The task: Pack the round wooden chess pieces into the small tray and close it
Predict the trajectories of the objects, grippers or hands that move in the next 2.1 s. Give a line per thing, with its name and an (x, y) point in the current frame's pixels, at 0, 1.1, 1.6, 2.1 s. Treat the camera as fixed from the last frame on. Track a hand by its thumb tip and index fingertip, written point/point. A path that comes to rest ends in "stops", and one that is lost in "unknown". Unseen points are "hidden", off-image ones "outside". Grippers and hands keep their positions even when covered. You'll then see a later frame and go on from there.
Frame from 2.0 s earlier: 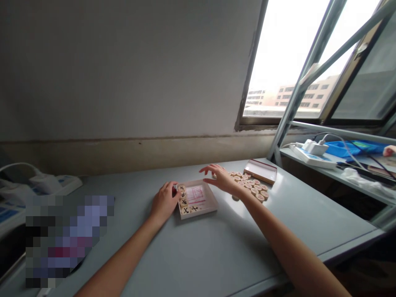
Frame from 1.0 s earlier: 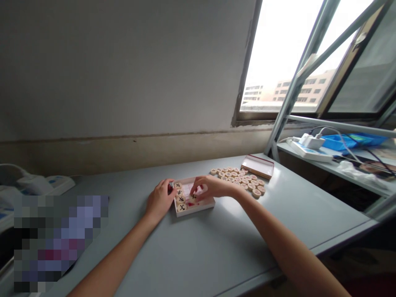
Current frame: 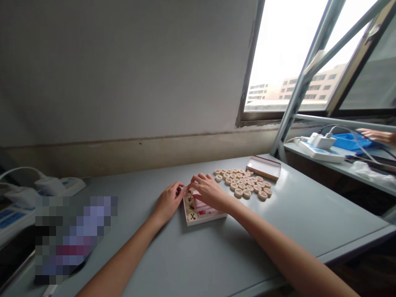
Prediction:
round wooden chess piece: (191, 191) (218, 176) hidden hidden
round wooden chess piece: (190, 199) (190, 199) (190, 199) (205, 196)
right hand: (193, 195)/(188, 190) (215, 183)/(212, 174) (204, 193)/(195, 186) (204, 199)/(199, 195)

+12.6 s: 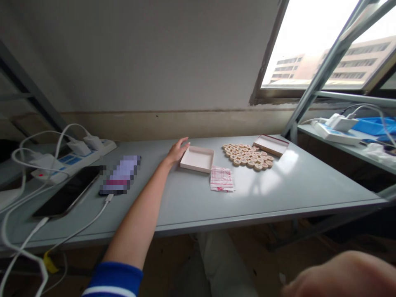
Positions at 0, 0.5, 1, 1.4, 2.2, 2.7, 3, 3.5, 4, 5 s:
small shallow square tray: (198, 160) (200, 159) (199, 158) (200, 159) (200, 160) (199, 161) (200, 160) (202, 161) (209, 169) (209, 168)
folded red-and-white chessboard sheet: (222, 179) (222, 179) (222, 179) (224, 182) (201, 157) (200, 158) (210, 167) stops
round wooden chess piece: hidden hidden hidden hidden hidden hidden hidden (228, 148) (200, 154) (199, 157)
left hand: (189, 145)/(189, 139) (186, 149)/(190, 147) (188, 145)/(190, 143) (189, 140)/(184, 130) (192, 150)/(191, 151) (193, 153)/(192, 151) (192, 150)/(192, 149) (188, 150)/(190, 148) (196, 152)/(198, 153) (200, 158)/(199, 154)

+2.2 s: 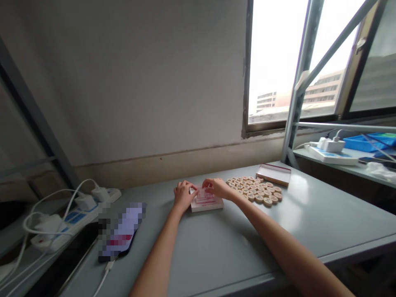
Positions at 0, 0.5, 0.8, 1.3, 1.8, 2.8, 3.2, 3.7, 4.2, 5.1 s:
small shallow square tray: (206, 200) (205, 201) (206, 199) (208, 200) (216, 208) stops
folded red-and-white chessboard sheet: (206, 197) (206, 199) (218, 208) stops
round wooden chess piece: hidden hidden hidden (232, 183) (206, 194) stops
round wooden chess piece: hidden hidden hidden hidden hidden (231, 186) (215, 194) (212, 196) stops
round wooden chess piece: hidden hidden hidden hidden hidden hidden hidden hidden (221, 184) (218, 195)
left hand: (196, 190)/(195, 190) (198, 193)/(197, 190) (196, 189)/(196, 188) (193, 190)/(194, 187) (201, 191)/(203, 192) (206, 198)/(203, 193) (206, 198)/(204, 193) (207, 198)/(204, 193) (208, 200)/(203, 194) (203, 192)/(201, 192)
right hand: (207, 189)/(203, 187) (208, 193)/(203, 191) (213, 184)/(212, 183) (236, 193)/(234, 190) (204, 196)/(203, 192) (228, 187)/(230, 185) (214, 196)/(213, 191) (222, 183)/(219, 180) (220, 186)/(218, 184) (232, 180)/(231, 179)

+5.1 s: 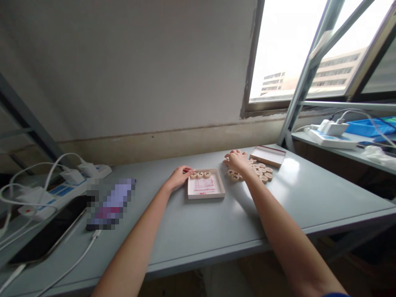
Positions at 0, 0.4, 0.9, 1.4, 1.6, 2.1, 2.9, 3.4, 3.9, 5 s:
round wooden chess piece: (227, 159) (224, 163) (215, 174) (212, 172) stops
round wooden chess piece: hidden hidden hidden hidden (230, 173) (193, 176) (193, 178) hidden hidden hidden
round wooden chess piece: hidden hidden hidden hidden hidden hidden (233, 174) (200, 176) (200, 176) hidden
left hand: (194, 171)/(193, 170) (191, 171)/(192, 171) (191, 172)/(192, 171) (190, 171)/(191, 171) (189, 171)/(191, 171) (189, 170)/(192, 171) (196, 179)/(193, 171) (199, 180)/(192, 167) (203, 179)/(195, 172) (201, 176)/(192, 171)
right hand: (225, 160)/(225, 159) (225, 162)/(224, 162) (216, 177)/(214, 172) (224, 172)/(224, 168) (232, 176)/(231, 171) (195, 179)/(191, 177) (238, 180)/(232, 174) (202, 177)/(200, 173) (213, 167)/(209, 166) (208, 180)/(202, 173)

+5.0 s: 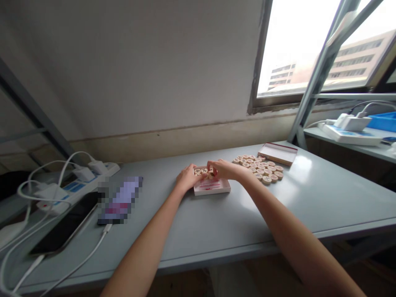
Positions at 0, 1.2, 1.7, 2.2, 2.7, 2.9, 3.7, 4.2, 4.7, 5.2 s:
round wooden chess piece: hidden hidden (235, 161) (233, 166) (217, 170) (217, 174) (214, 171) stops
left hand: (206, 175)/(198, 169) (205, 173)/(198, 169) (200, 171)/(197, 169) (199, 172)/(197, 169) (199, 172)/(197, 169) (200, 172)/(197, 169) (194, 169)/(195, 169) (192, 168)/(194, 167) (193, 166)/(193, 166) (201, 175)/(194, 167)
right hand: (214, 178)/(208, 172) (217, 173)/(215, 174) (236, 161)/(235, 159) (232, 167)/(234, 165) (218, 174)/(217, 171) (219, 177)/(217, 174) (228, 167)/(226, 167) (247, 174)/(240, 170) (250, 175)/(246, 171) (245, 175)/(245, 175)

